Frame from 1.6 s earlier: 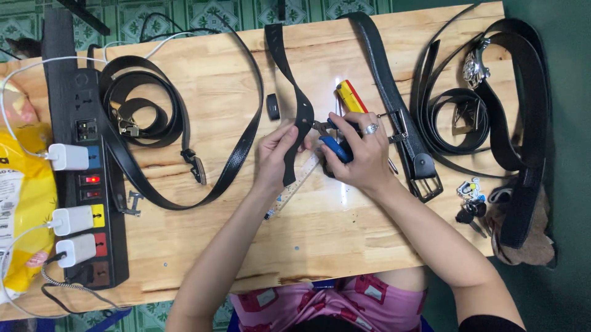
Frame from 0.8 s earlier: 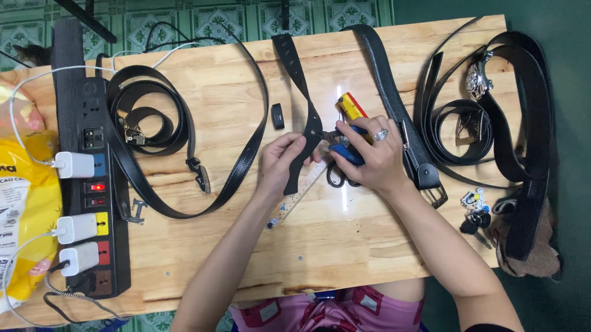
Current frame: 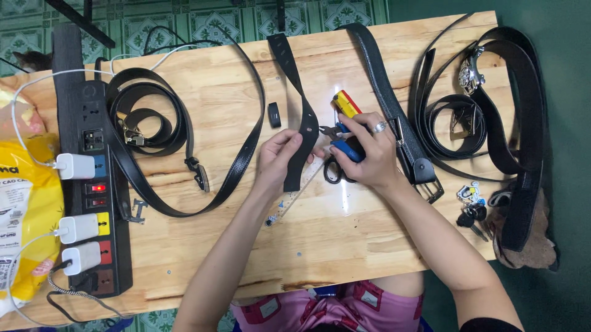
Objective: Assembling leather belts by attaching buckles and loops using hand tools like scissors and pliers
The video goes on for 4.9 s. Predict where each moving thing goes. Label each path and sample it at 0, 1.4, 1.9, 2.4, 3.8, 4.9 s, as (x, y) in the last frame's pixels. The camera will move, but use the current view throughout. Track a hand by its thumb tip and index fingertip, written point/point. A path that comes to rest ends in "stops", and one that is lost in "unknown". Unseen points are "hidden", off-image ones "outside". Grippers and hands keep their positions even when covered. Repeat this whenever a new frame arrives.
black leather strap with punched holes: (307, 109) (502, 181) outside (243, 254) (288, 201) (285, 193)
blue-handled cutting pliers: (342, 140) hidden outside (338, 197) (343, 177) (356, 140)
left hand: (302, 134)/(311, 137) (201, 2)/outside outside outside (301, 130)/(282, 132) (306, 148)/(297, 124)

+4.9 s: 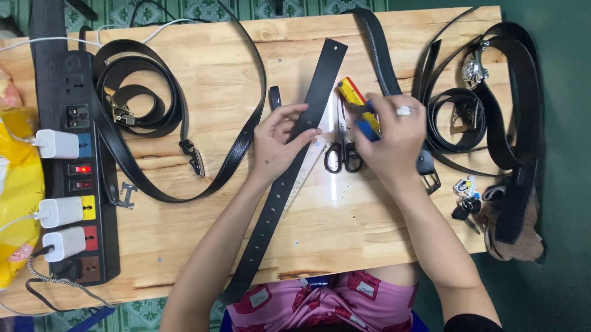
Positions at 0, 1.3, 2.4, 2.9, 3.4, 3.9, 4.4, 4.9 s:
blue-handled cutting pliers: (365, 123) (343, 128) (337, 134) stops
left hand: (311, 129)/(303, 103) (314, 132)/(302, 112) (314, 133)/(306, 116) (316, 133)/(309, 115) (317, 133)/(310, 115) (317, 135)/(310, 116) (314, 134)/(305, 115) (317, 133)/(310, 116)
right hand: (356, 118)/(367, 97) (334, 129)/(337, 107) (326, 132)/(334, 111) (332, 134)/(339, 113) (330, 132)/(336, 110) (326, 131)/(336, 112) (336, 129)/(340, 108) (329, 131)/(338, 111)

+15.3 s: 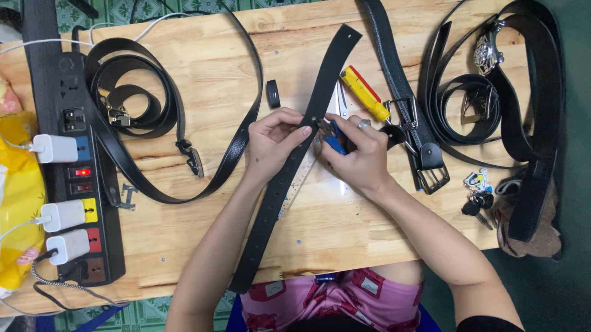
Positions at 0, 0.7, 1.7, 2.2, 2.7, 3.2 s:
black leather strap with punched holes: (286, 169) (288, 172) (296, 170) (296, 170) (280, 176) (278, 178)
blue-handled cutting pliers: (332, 137) (330, 141) (336, 140) (346, 134) (353, 138) (355, 134)
left hand: (310, 129)/(306, 118) (312, 129)/(307, 119) (312, 128)/(306, 116) (310, 125)/(310, 117) (316, 138)/(314, 123) (317, 139)/(315, 127)
right hand: (326, 138)/(326, 116) (319, 138)/(324, 113) (329, 139)/(333, 111) (330, 130)/(345, 94) (335, 132)/(347, 121) (339, 128)/(348, 119)

